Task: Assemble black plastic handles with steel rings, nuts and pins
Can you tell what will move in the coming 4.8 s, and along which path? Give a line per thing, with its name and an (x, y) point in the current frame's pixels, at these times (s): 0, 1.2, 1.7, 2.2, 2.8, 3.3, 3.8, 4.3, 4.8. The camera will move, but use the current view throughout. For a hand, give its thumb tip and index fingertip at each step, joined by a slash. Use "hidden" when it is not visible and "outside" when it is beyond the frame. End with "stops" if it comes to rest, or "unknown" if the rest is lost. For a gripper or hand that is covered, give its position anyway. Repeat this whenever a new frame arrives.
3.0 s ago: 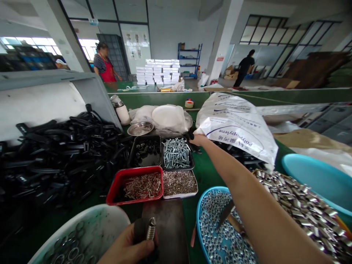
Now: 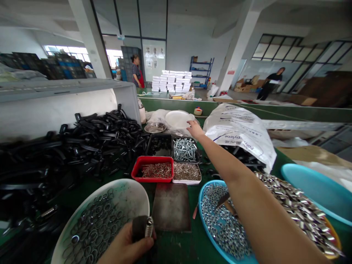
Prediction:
black plastic handle with steel spring: (150, 243) outside hidden hidden (159, 226) (155, 215) (166, 238) (160, 253) (163, 259)
black plastic handle: hidden hidden hidden hidden hidden (209, 152) (199, 252) outside outside
left hand: (154, 236)/(152, 238) outside unknown
right hand: (187, 131)/(186, 126) (196, 151)/(197, 149) unknown

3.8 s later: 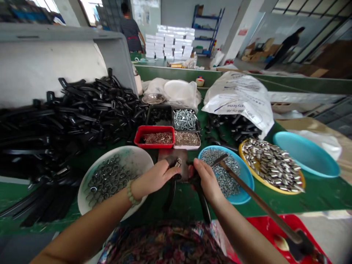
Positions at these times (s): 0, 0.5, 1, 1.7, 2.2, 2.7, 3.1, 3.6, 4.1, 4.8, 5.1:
black plastic handle with steel spring: (173, 185) (167, 194) (170, 199) (162, 199) (167, 194) (172, 189) (172, 192) (169, 199) (161, 160) (165, 159) (165, 159)
black plastic handle: (201, 192) (202, 200) (195, 205) (191, 201) (194, 194) (191, 195) (185, 197) (185, 202) (172, 154) (167, 171) (167, 171)
left hand: (180, 168)/(178, 170) (181, 176)/(173, 179) (180, 180)/(173, 185) (175, 183)/(163, 187) unknown
right hand: (195, 162)/(192, 173) (189, 166)/(189, 180) (182, 166)/(184, 180) (179, 171)/(179, 184) (192, 160)/(189, 173) (186, 161)/(186, 174) (190, 167)/(188, 179) (181, 172)/(184, 185) (173, 142)/(171, 145) (179, 148)/(178, 149) (188, 159)/(188, 162)

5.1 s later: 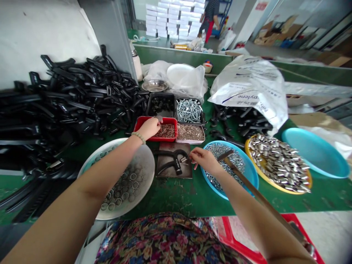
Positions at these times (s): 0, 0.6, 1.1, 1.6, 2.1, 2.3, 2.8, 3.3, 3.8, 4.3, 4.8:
black plastic handle with steel spring: (167, 153) (171, 155) (173, 155) (174, 156) (174, 154) (174, 154) (173, 154) (174, 155) (178, 158) (182, 175) (183, 171)
black plastic handle: (168, 166) (169, 166) (170, 165) (171, 167) (171, 166) (170, 165) (170, 166) (171, 167) (175, 163) (172, 166) (172, 163)
hammer with wooden handle: (249, 186) (249, 186) (249, 186) (249, 186) (249, 186) (249, 186) (247, 189) (222, 190) (254, 192) (252, 189) (252, 189)
left hand: (159, 125)/(161, 125) (174, 156)/(176, 154) (178, 157)/(177, 157) (174, 167)/(177, 159) (172, 168)/(178, 159) (171, 168)/(178, 159) (172, 168)/(177, 159) (172, 167)/(179, 159) (177, 162)/(178, 162) (185, 149)/(178, 148) (174, 169)/(178, 162)
right hand: (191, 155)/(190, 158) (192, 178)/(186, 178) (205, 184)/(201, 181) (199, 169)/(197, 168) (190, 156)/(188, 157) (188, 155)/(189, 157) (212, 160)/(214, 151) (202, 163)/(199, 158) (227, 162)/(228, 156) (196, 132)/(196, 132) (193, 131)/(190, 130)

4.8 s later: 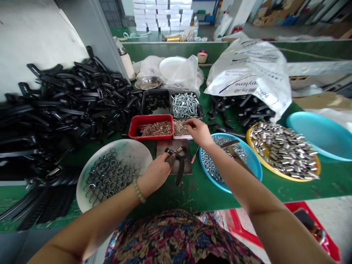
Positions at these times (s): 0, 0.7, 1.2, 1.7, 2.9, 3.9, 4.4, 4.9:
hammer with wooden handle: (247, 170) (247, 170) (247, 170) (247, 170) (255, 181) (214, 173) (209, 182) (213, 184)
left hand: (171, 166)/(175, 159) (170, 170)/(169, 168) (183, 124)/(182, 126) (184, 125)/(185, 126) (176, 163)/(179, 158) (176, 165)/(180, 157) (182, 125)/(180, 127) (184, 120)/(183, 123)
right hand: (187, 125)/(185, 125) (162, 138)/(163, 140) (185, 145)/(184, 145) (183, 146)/(183, 148) (235, 164)/(236, 156) (199, 158)/(198, 148) (200, 167)/(197, 155) (204, 168)/(200, 161)

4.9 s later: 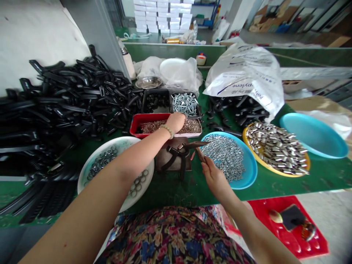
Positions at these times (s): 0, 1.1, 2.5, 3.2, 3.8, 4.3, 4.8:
black plastic handle with steel spring: (183, 163) (184, 164) (184, 162) (194, 163) (192, 172) (177, 162) outside
black plastic handle: (171, 159) (173, 157) (172, 158) (180, 169) (179, 176) (174, 167) (21, 196)
hammer with wooden handle: (212, 177) (217, 177) (242, 179) stops
left hand: (184, 119)/(183, 121) (181, 154)/(178, 154) (144, 125)/(144, 129) (163, 153)/(162, 150) (165, 160)/(166, 154) (159, 179)/(163, 178) outside
right hand: (203, 163)/(200, 157) (211, 166)/(208, 158) (197, 163)/(203, 165) (190, 160)/(191, 162) (190, 163)/(189, 172) (176, 170)/(178, 164) (18, 217)/(33, 216)

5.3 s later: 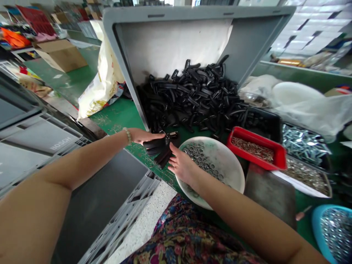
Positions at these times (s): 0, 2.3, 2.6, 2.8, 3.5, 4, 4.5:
stack of assembled black hand grips: (160, 147) hidden hidden hidden hidden (138, 167) (138, 167)
silver steel bolt: hidden hidden hidden hidden (332, 171) (304, 199) (327, 231)
small black plastic knob: hidden hidden hidden hidden (316, 166) (301, 199) (316, 230)
right hand: (170, 144)/(167, 149) (327, 190)/(314, 189) (310, 156)/(312, 156) (303, 155)/(305, 153) (339, 179)/(336, 176) (310, 215)/(308, 200) (332, 224)/(318, 232)

